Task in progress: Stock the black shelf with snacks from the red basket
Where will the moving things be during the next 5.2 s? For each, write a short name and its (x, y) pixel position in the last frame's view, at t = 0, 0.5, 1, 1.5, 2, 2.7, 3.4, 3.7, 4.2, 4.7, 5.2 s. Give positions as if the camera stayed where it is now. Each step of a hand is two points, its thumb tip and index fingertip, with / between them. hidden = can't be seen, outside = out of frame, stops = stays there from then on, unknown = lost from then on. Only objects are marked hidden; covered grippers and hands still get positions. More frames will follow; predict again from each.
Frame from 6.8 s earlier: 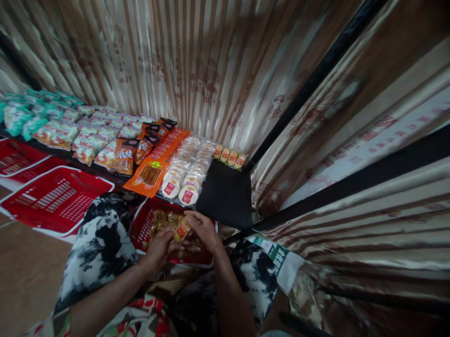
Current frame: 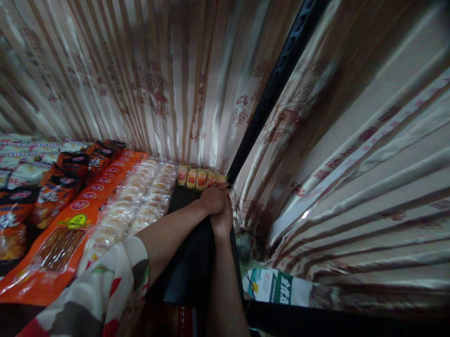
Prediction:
left hand: (224, 197)/(233, 196) (224, 197)/(230, 195) (212, 191)/(215, 184) (210, 197)/(216, 191) (225, 201)/(231, 192) (222, 200)/(225, 195) (208, 201)/(207, 192) (208, 201)/(207, 187) (207, 197)/(200, 185) (197, 188)/(192, 176) (198, 189)/(191, 176)

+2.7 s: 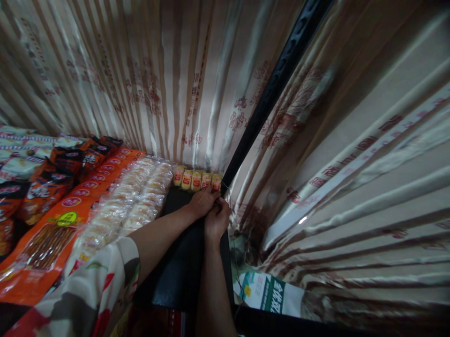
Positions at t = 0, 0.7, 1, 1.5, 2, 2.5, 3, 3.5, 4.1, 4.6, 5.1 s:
left hand: (217, 202)/(220, 197) (203, 203)/(202, 193) (202, 202)/(202, 188) (201, 198)/(195, 186) (192, 189)/(187, 176) (194, 190)/(187, 176) (193, 190)/(189, 178) (192, 190)/(187, 178) (193, 190)/(187, 177) (196, 191)/(190, 176) (198, 192)/(193, 177)
right hand: (219, 207)/(218, 198) (209, 206)/(215, 192) (208, 204)/(213, 192) (208, 200)/(214, 190) (205, 199)/(213, 189) (204, 200)/(212, 189) (205, 200)/(214, 189) (204, 200)/(213, 189) (203, 200)/(214, 188) (204, 202)/(212, 189) (209, 203)/(211, 189)

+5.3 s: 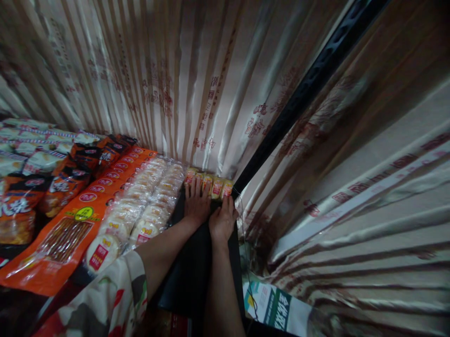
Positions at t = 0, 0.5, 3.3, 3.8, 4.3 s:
left hand: (209, 197)/(208, 182) (214, 201)/(217, 189) outside (101, 286)/(105, 248) (102, 281)/(105, 248)
right hand: (221, 209)/(225, 195) (221, 210)/(221, 194) (113, 290)/(122, 261) (129, 266)/(141, 241) (130, 261)/(145, 237)

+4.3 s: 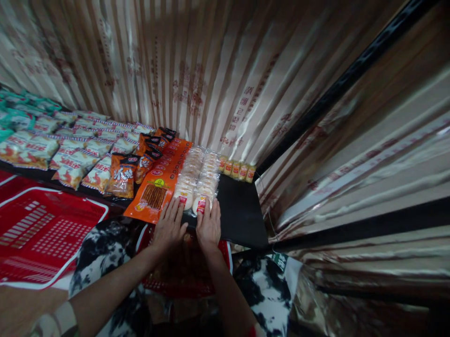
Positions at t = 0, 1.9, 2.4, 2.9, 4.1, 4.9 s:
left hand: (186, 223)/(183, 205) (175, 262)/(178, 251) unknown

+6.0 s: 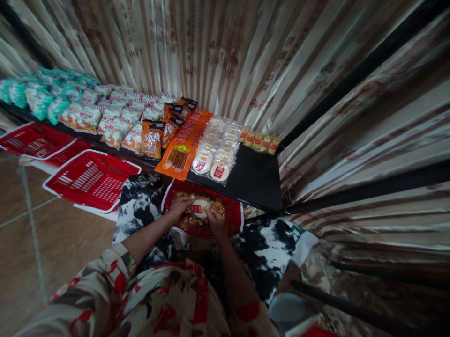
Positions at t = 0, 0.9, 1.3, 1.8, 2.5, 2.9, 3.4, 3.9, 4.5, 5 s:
round white rice cracker packet: (200, 208) (206, 203) (206, 202) (206, 191) (219, 178) (221, 172) stops
left hand: (196, 200)/(192, 204) (200, 204)/(195, 207) (200, 205)/(197, 204) (199, 196)/(196, 190) (212, 186)/(217, 179) (215, 186)/(220, 183) stops
right hand: (206, 206)/(202, 211) (207, 208)/(210, 203) (208, 206)/(210, 203) (212, 196)/(212, 196) (221, 180)/(224, 184) (223, 178)/(225, 177) (226, 176)/(232, 170) (223, 179)/(232, 171) stops

